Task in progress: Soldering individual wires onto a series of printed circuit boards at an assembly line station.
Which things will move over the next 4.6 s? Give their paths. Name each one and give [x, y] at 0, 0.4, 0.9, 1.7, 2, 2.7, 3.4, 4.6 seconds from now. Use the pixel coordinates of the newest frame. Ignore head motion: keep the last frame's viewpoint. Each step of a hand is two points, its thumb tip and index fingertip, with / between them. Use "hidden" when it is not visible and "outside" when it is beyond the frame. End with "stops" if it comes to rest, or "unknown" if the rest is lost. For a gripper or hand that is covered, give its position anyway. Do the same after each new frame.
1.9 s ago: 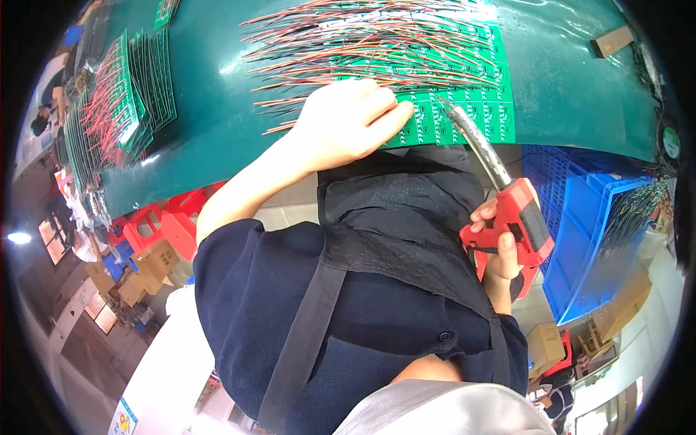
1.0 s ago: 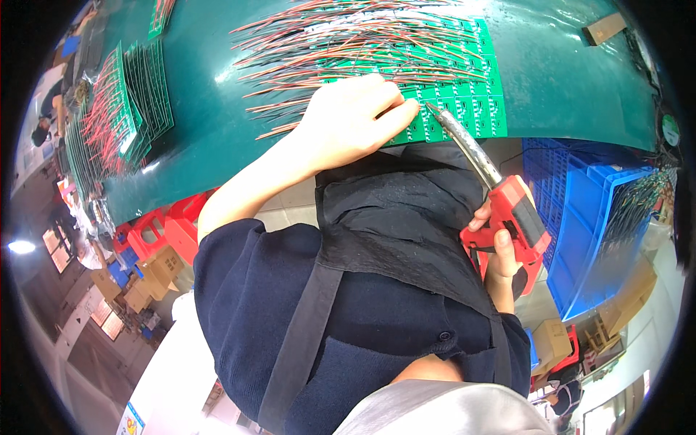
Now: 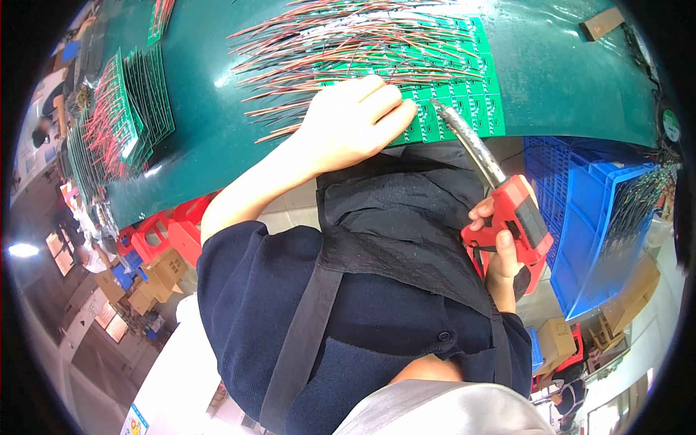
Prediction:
red soldering gun: [512, 209] [510, 208] [516, 208] [518, 209] [513, 208] [524, 211] [528, 214] [535, 212]
left hand: [393, 116]/[413, 106] [392, 114]/[412, 104] [394, 114]/[409, 105] [407, 111]/[424, 102] [410, 109]/[425, 102] [418, 106]/[432, 98] [432, 104]/[440, 97] outside
right hand: [503, 231]/[490, 197] [502, 236]/[506, 174] [512, 231]/[493, 203] [513, 231]/[494, 204] [507, 226]/[494, 197] [519, 231]/[502, 203] [519, 233]/[505, 205] [528, 230]/[517, 200]

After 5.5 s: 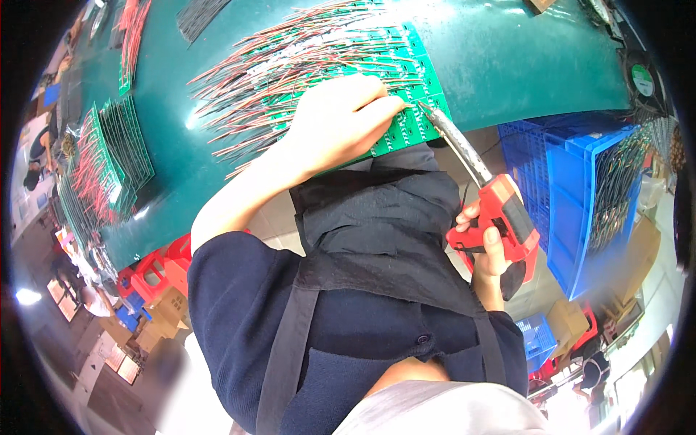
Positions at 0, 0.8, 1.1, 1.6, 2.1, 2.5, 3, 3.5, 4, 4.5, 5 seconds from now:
red soldering gun: [498, 208] [500, 208] [505, 208] [499, 207] [511, 211] [514, 204] [527, 162] [512, 99] [526, 150] [520, 172] [474, 181]
green circuit board panel with red and black wires: [357, 87] [357, 87] [357, 87] [357, 87] [357, 87] [357, 87] [342, 88] [316, 69] [305, 87] stops
left hand: [384, 114]/[399, 105] [381, 112]/[395, 105] [391, 109]/[399, 102] [406, 103]/[409, 98] [409, 102]/[410, 98] [414, 102]/[413, 98] [396, 179]/[418, 149] [392, 136]/[418, 113] outside outside [207, 56]/[203, 59]
right hand: [491, 228]/[475, 205] [494, 226]/[477, 200] [497, 227]/[481, 200] [490, 226]/[479, 203] [503, 232]/[488, 203] [506, 228]/[489, 197] [518, 189]/[514, 136] [513, 124]/[491, 77] [524, 178]/[524, 113] [516, 206]/[526, 131] [471, 221]/[467, 137]

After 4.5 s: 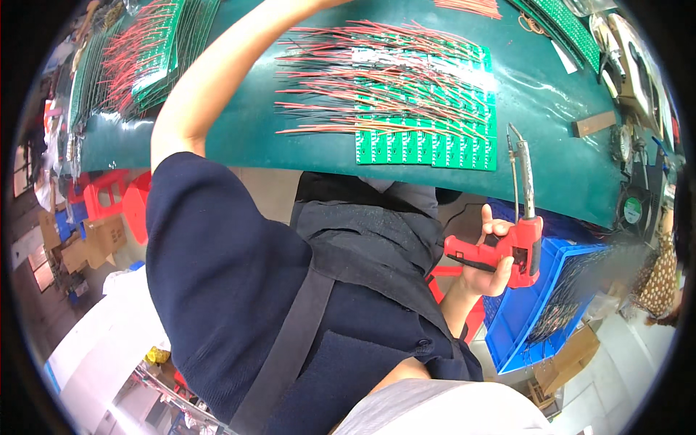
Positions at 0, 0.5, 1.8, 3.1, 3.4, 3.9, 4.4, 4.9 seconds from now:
red soldering gun: [520, 241] [491, 234] [439, 234] [451, 237] [448, 239] [453, 239] stops
left hand: outside [322, 18]/[315, 18] [324, 155]/[352, 140] [334, 152]/[358, 139] [343, 156]/[368, 143] [343, 154]/[370, 141] [350, 156]/[371, 144] [350, 151]/[366, 141]
right hand: [510, 264]/[533, 214] [480, 262]/[495, 201] [427, 257]/[441, 207] [442, 259]/[446, 217] [438, 259]/[447, 216] [439, 261]/[453, 211] [454, 257]/[441, 235] [449, 259]/[445, 229]

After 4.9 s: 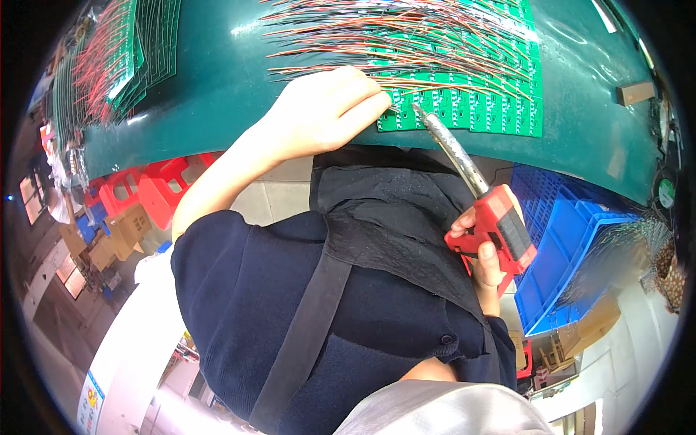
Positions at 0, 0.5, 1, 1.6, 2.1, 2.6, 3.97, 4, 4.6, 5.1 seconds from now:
red soldering gun: [496, 217] [497, 217] [496, 215] [509, 219] [507, 220] [508, 221] [512, 220] [514, 221] [521, 221] [512, 217]
left hand: [366, 112]/[385, 100] [369, 111]/[382, 101] [379, 116]/[403, 99] [380, 115]/[400, 99] [400, 115]/[428, 102] [400, 114]/[428, 100] [374, 110]/[409, 94] [366, 106]/[401, 90] [413, 108]/[444, 101] [414, 106]/[440, 100]
right hand: [489, 244]/[482, 201] [488, 243]/[475, 213] [487, 239]/[483, 200] [497, 248]/[507, 185] [500, 243]/[498, 200] [498, 244]/[489, 207] [506, 243]/[490, 210] [507, 243]/[491, 209] [517, 245]/[498, 213] [507, 240]/[494, 201]

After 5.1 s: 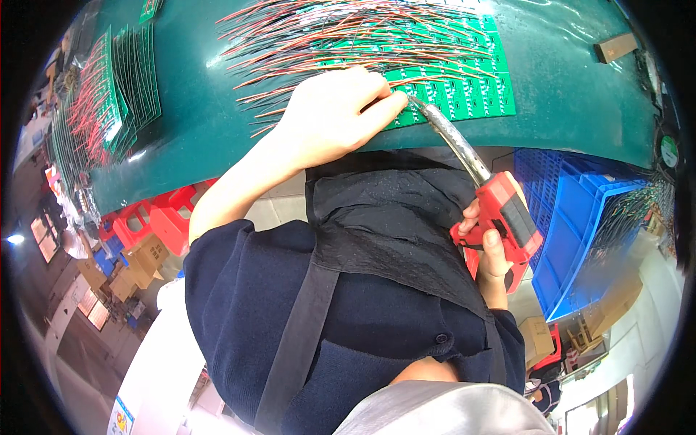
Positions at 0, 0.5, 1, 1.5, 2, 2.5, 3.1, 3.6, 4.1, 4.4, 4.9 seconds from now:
red soldering gun: [499, 206] [513, 208] [509, 209] [510, 211] [510, 212] [519, 212] [515, 211] [511, 212] [519, 212] stops
left hand: [380, 109]/[402, 99] [381, 106]/[402, 97] [400, 108]/[420, 97] [398, 106]/[416, 96] [400, 104]/[417, 95] [408, 102]/[429, 93] [416, 100]/[435, 93] [416, 101]/[432, 94] [416, 102]/[431, 93] [436, 97]/[448, 90] [443, 96]/[452, 88]
right hand: [493, 230]/[481, 190] [506, 233]/[489, 198] [501, 232]/[490, 199] [504, 235]/[486, 204] [502, 236]/[483, 208] [510, 241]/[512, 179] [509, 232]/[497, 199] [502, 233]/[489, 206] [509, 235]/[493, 205] [517, 240]/[523, 180] [515, 233]/[505, 201]

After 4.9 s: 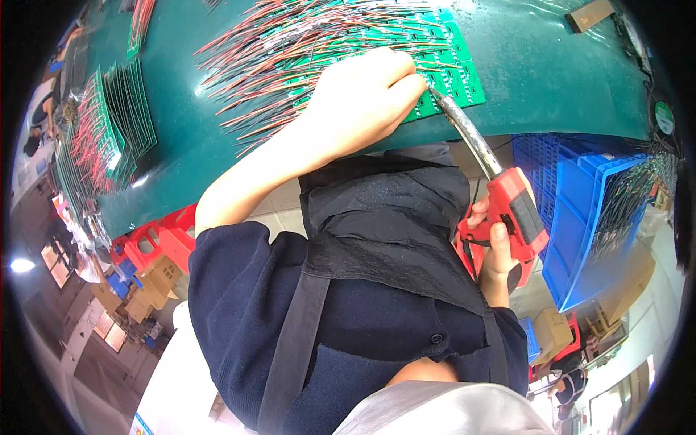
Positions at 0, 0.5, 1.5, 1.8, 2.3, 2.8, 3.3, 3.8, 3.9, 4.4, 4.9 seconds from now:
red soldering gun: [508, 202] [513, 204] [509, 202] [521, 206] [522, 206] [513, 206] [519, 208] [518, 206] [523, 205] [634, 125] hidden
right hand: [499, 224]/[490, 193] [506, 225]/[489, 199] [504, 225]/[491, 196] [511, 228]/[498, 196] [510, 232]/[517, 175] [502, 229]/[497, 194] [512, 231]/[498, 201] [510, 230]/[499, 202] [511, 228]/[508, 192] [615, 118]/[641, 113] unknown

